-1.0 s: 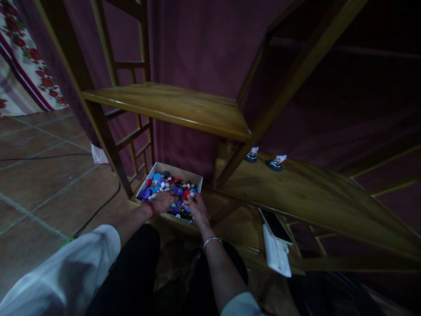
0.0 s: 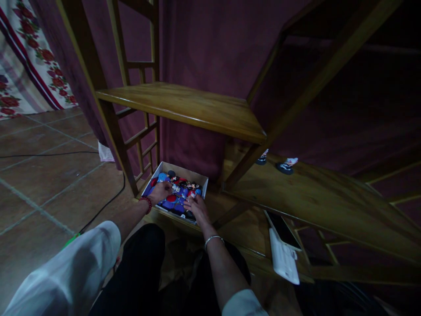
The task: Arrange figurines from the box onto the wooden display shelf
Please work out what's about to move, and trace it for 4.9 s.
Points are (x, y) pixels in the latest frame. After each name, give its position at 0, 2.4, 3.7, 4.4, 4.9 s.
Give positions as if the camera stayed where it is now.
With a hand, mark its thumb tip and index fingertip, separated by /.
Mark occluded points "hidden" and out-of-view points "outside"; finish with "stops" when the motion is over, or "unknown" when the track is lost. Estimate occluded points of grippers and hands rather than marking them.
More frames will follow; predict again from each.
left hand: (171, 190)/(173, 188) (167, 197)/(171, 199) (170, 193)/(173, 191) stops

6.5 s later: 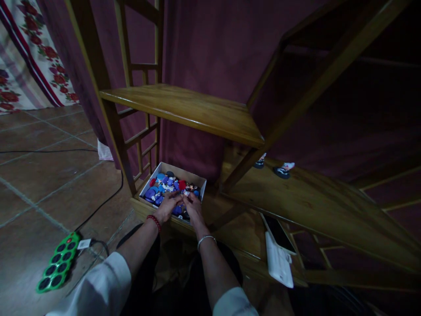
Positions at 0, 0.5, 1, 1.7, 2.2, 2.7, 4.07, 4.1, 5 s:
left hand: (185, 195)/(185, 193) (174, 189)/(178, 190) (182, 198)/(182, 189) (182, 201)/(181, 190) (181, 197)/(180, 191) (180, 194)/(181, 188) (180, 192)/(179, 194) stops

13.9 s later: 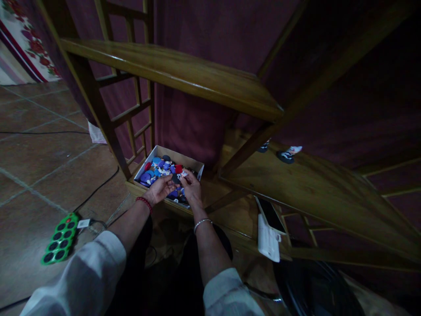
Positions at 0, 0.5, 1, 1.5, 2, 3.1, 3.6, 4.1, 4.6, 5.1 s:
small white cat figurine: (183, 175) (182, 175) (181, 175) (181, 176) (181, 176) (181, 177) (185, 177) (183, 176) (179, 185) (177, 179)
round black figurine base: (176, 178) (176, 179) (175, 181) (176, 181) (175, 180) (176, 182) (179, 182) (175, 182) (172, 195) (171, 188)
left hand: (173, 176)/(175, 177) (173, 175)/(175, 177) (173, 175)/(175, 178) (174, 176)/(175, 179) (174, 175)/(175, 178) (175, 178)/(173, 178) (178, 182)/(176, 179) (173, 189)/(176, 174) (169, 193)/(174, 182) (166, 192)/(168, 180)
right hand: (182, 178)/(182, 169) (180, 179)/(181, 171) (179, 180)/(179, 173) (179, 181)/(178, 175) (178, 180)/(178, 173) (178, 179)/(180, 174) (181, 181)/(182, 176) (178, 182)/(177, 173) (177, 190)/(174, 178) (174, 185)/(171, 174)

